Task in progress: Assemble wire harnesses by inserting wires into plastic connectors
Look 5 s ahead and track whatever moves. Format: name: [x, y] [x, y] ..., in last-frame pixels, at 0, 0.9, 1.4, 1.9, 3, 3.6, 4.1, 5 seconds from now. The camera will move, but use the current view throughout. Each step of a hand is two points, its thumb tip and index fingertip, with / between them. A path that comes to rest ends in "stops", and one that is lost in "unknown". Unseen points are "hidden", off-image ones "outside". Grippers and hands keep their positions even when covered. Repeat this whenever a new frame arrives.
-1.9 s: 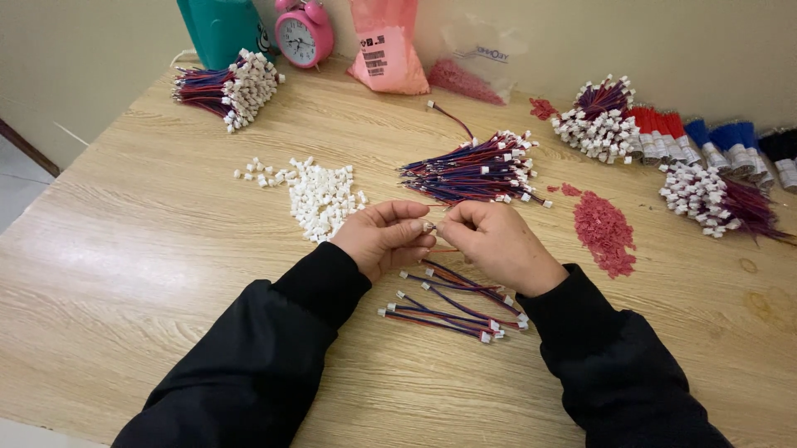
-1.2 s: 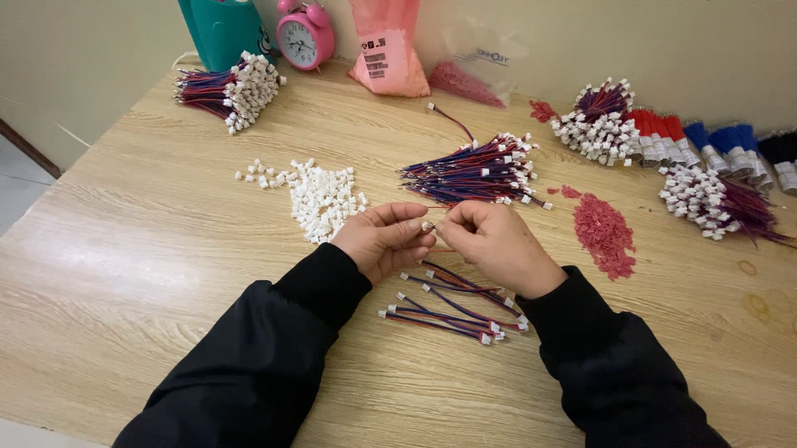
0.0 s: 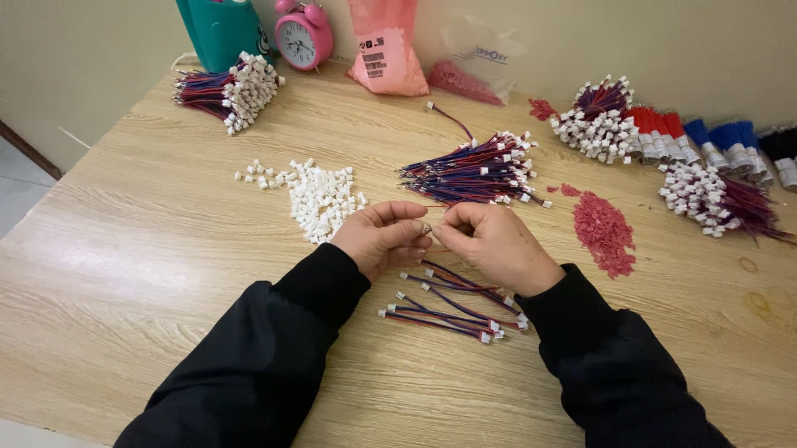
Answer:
red and blue wire pair: [432, 230] [431, 229] [435, 227] [434, 228] [431, 217] [432, 220] [432, 232] [481, 292]
left hand: [422, 228]/[423, 214] [423, 223]/[424, 221] [425, 224]/[428, 217] [429, 226]/[431, 220] [417, 218]/[419, 211] [419, 220]/[423, 213] [425, 230]/[425, 223] [452, 299]/[461, 280]
right hand: [440, 229]/[440, 238] [442, 230]/[439, 233] [442, 227]/[438, 228] [443, 227]/[437, 227] [441, 220]/[443, 223] [439, 219]/[441, 226] [439, 238]/[440, 235] [494, 237]/[508, 231]

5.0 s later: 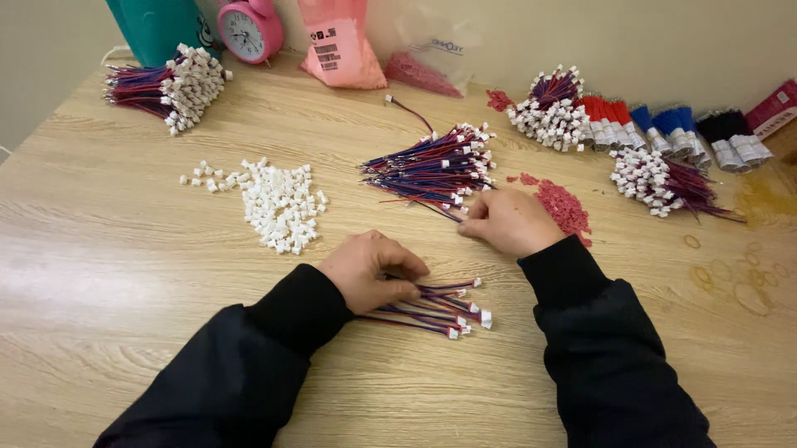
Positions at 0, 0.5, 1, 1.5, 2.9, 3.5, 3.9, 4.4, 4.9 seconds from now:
red and blue wire pair: [438, 212] [453, 169] [411, 205] [412, 195] [394, 210] stops
left hand: [418, 295]/[426, 275] [384, 214]/[387, 192] [397, 210]/[407, 206] [370, 207]/[374, 208] [385, 208]/[388, 205] stops
right hand: [456, 229]/[471, 223] [493, 155]/[496, 146] [413, 211]/[413, 193] [455, 185]/[459, 171] [406, 212]/[404, 216] [401, 211]/[399, 212] [402, 210]/[402, 213] [406, 199]/[403, 207] [401, 211]/[392, 208]

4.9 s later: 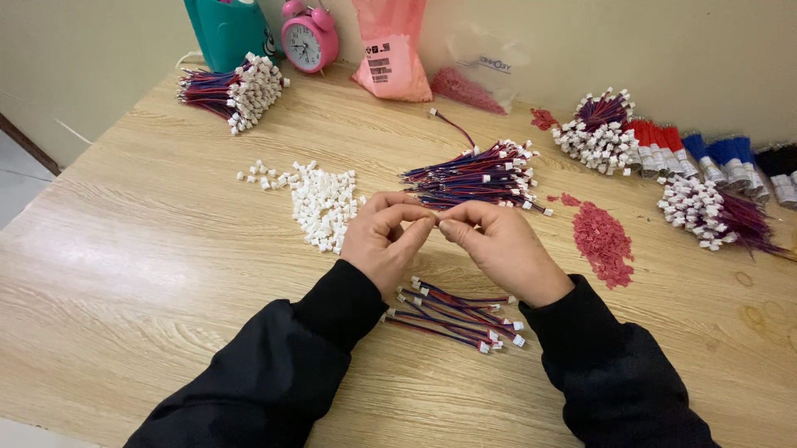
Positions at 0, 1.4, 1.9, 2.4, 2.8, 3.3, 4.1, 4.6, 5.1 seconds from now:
left hand: [429, 218]/[432, 212] [385, 209]/[379, 205] [421, 212]/[429, 211] [431, 221]/[432, 219] [430, 223]/[429, 224] [431, 222]/[431, 222] [426, 226]/[426, 227] [419, 218]/[425, 215] [421, 217]/[426, 218]
right hand: [443, 221]/[434, 217] [445, 237]/[442, 238] [445, 233]/[443, 236] [449, 226]/[448, 233] [443, 231]/[440, 230] [443, 224]/[442, 226] [441, 226]/[437, 225] [450, 228]/[446, 230] [443, 232]/[444, 237]

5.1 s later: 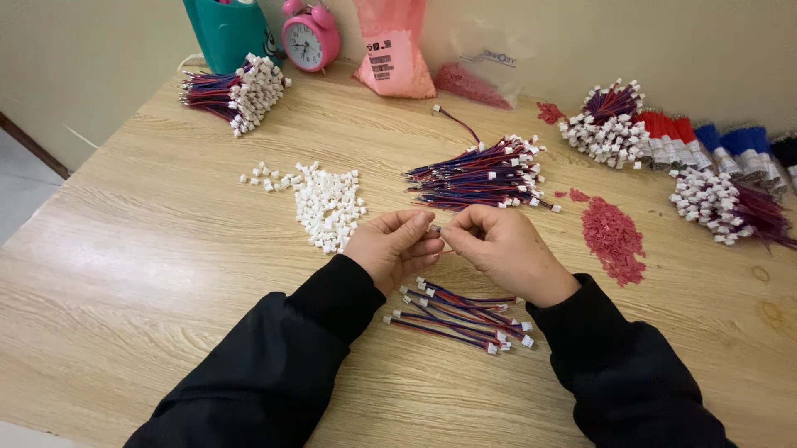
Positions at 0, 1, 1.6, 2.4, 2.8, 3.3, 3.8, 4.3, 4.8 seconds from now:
red and blue wire pair: [441, 231] [445, 234] [443, 236] [442, 225] [441, 227] [440, 229] [469, 257] [469, 291] [469, 291]
left hand: [426, 216]/[431, 218] [429, 223]/[434, 219] [438, 234]/[441, 227] [424, 219]/[430, 215] [423, 219]/[430, 216] [426, 223]/[431, 219] [429, 232]/[430, 224] [439, 261]/[441, 254] [449, 229]/[453, 207]
right hand: [449, 232]/[450, 237] [452, 233]/[453, 235] [450, 240]/[448, 241] [448, 229]/[454, 234] [451, 230]/[457, 236] [447, 232]/[452, 235] [509, 205]/[506, 199] [494, 225]/[497, 217] [502, 223]/[501, 223]

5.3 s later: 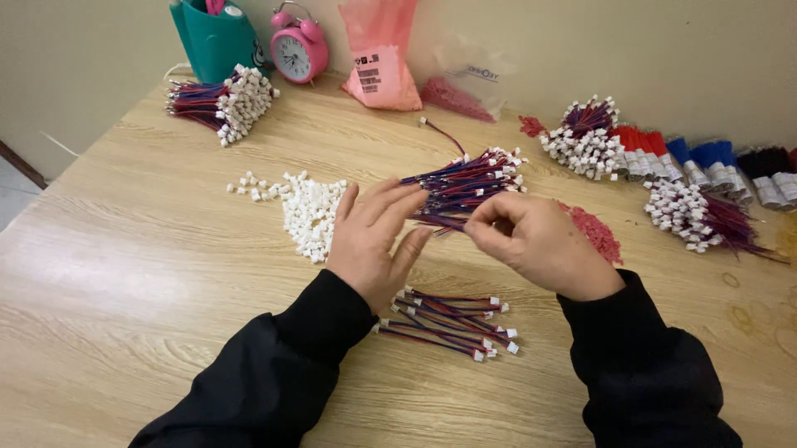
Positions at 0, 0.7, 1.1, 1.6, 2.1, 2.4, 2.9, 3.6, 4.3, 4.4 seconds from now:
red and blue wire pair: [446, 223] [442, 229] [429, 237] [430, 233] [428, 230] [431, 234] [450, 234] [455, 223] [446, 232] [446, 234]
bunch of finished wire harnesses: [448, 325] [448, 325] [448, 325] [448, 325] [448, 325] [448, 325] [454, 327] [106, 312] [92, 298] [92, 298]
left hand: [428, 229]/[428, 194] [403, 232]/[406, 233] [419, 236]/[423, 235] [419, 233]/[418, 229] [419, 226]/[419, 223] [416, 232]/[421, 230] [427, 320]/[432, 267] [41, 281]/[61, 271] [342, 214]/[342, 187] [369, 201]/[350, 172]
right hand: [475, 234]/[471, 229] [484, 233]/[485, 215] [438, 240]/[433, 242] [443, 235]/[439, 241] [439, 234]/[433, 230] [441, 239]/[440, 238] [459, 228]/[459, 228] [469, 217]/[474, 231] [455, 225]/[459, 242] [456, 228]/[462, 241]

